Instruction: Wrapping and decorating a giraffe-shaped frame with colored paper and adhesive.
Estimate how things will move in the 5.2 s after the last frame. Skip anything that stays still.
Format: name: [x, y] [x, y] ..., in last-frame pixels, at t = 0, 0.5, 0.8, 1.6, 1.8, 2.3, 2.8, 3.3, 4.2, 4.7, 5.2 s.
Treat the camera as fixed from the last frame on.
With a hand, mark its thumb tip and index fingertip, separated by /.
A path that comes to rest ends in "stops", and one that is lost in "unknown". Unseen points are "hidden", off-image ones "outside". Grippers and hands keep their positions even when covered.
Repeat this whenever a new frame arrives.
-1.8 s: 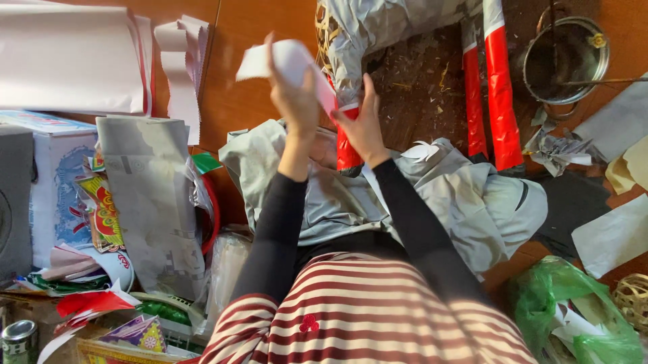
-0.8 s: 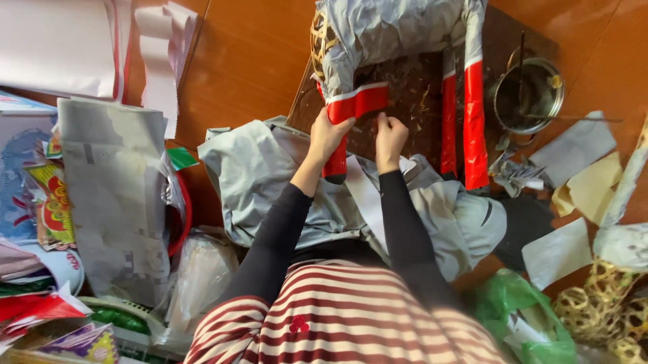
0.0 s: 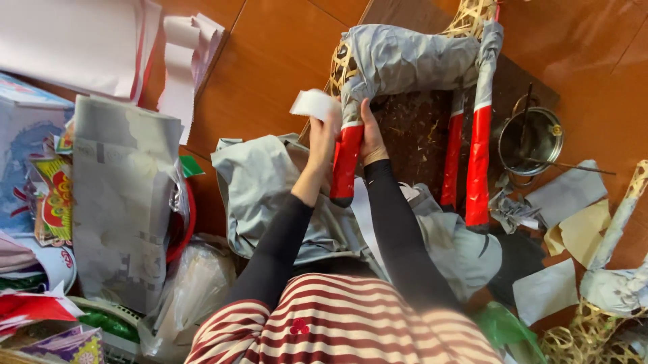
paper-covered bamboo giraffe frame: [415, 61] [434, 54] [435, 52] [431, 59] [422, 56] [412, 57] [416, 56] [413, 58] [422, 54] [421, 60] [420, 63]
red paper strip with white back: [316, 104] [361, 71] [357, 70] [351, 66] [349, 66] [343, 68] [338, 77] [336, 84] [365, 83] stops
thin glue applicator stick: [572, 167] [572, 167] [572, 167] [518, 160] [504, 155] [444, 140] [359, 119] [427, 137] [548, 169] stops
left hand: [337, 113]/[335, 112] [360, 83]/[361, 82] [360, 80]/[359, 71] [354, 75]/[351, 75] [351, 76]/[349, 73] [346, 76]/[346, 66] [341, 94]/[339, 65] [339, 102]/[337, 71] [352, 98]/[363, 87] [360, 101]/[375, 82] [371, 101]/[377, 83]
right hand: [367, 100]/[340, 100] [367, 159]/[350, 158] [519, 158]/[513, 149] [514, 190]/[519, 181] [490, 184]/[491, 176] [489, 164]/[482, 160] [377, 144]/[377, 132] [384, 144]/[382, 134] [361, 174]/[369, 151] [338, 175]/[345, 152] [337, 174]/[343, 155]

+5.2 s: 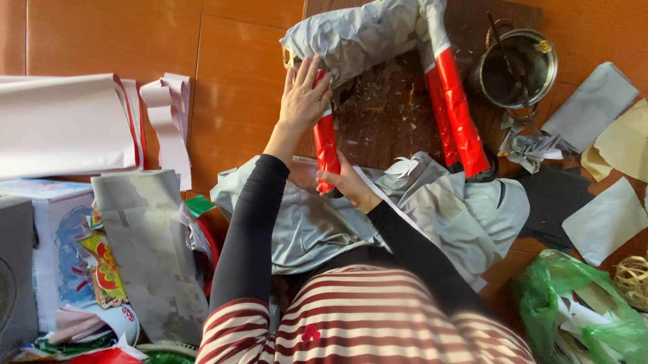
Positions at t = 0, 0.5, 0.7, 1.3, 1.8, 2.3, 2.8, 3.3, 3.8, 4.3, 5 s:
paper-covered bamboo giraffe frame: [356, 40] [357, 19] outside outside outside outside outside [317, 108] stops
red paper strip with white back: [321, 83] [323, 57] outside [239, 16] [220, 28] [221, 45] [216, 47] hidden hidden hidden hidden
long white paper strip: [390, 205] [390, 205] [390, 205] [390, 205] [390, 205] [390, 205] [390, 205] [388, 212] [392, 220] [371, 200] [384, 221]
left hand: [329, 93]/[329, 75] [300, 79]/[288, 57] [312, 117]/[326, 111] [291, 155]/[262, 122] [269, 157]/[240, 122] [270, 141]/[227, 101] [272, 136]/[228, 103] [306, 179]/[305, 180] [361, 187]/[367, 178] [332, 164]/[332, 156] [388, 211]/[388, 206]
right hand: [318, 173]/[321, 153] [327, 150]/[339, 111] [338, 105]/[336, 73] [342, 145]/[331, 108] [303, 62]/outside [297, 63]/outside [291, 67]/outside [382, 184]/[388, 167] [385, 192]/[385, 177] [393, 217]/[392, 216] [391, 208]/[390, 210]

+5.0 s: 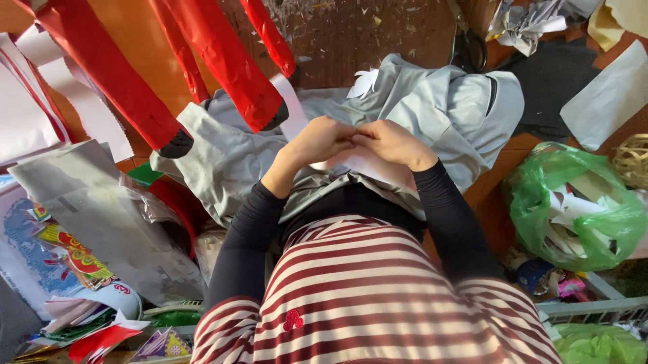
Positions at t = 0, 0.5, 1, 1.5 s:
long white paper strip: [349, 157] [361, 157] [378, 166] [304, 173]
left hand: [352, 145]/[351, 139] [343, 154]/[338, 151] [336, 129]/[342, 129] [333, 136]/[330, 120]
right hand: [355, 140]/[355, 142] [359, 135]/[367, 144] [273, 232]/[283, 216] [291, 150]/[289, 146]

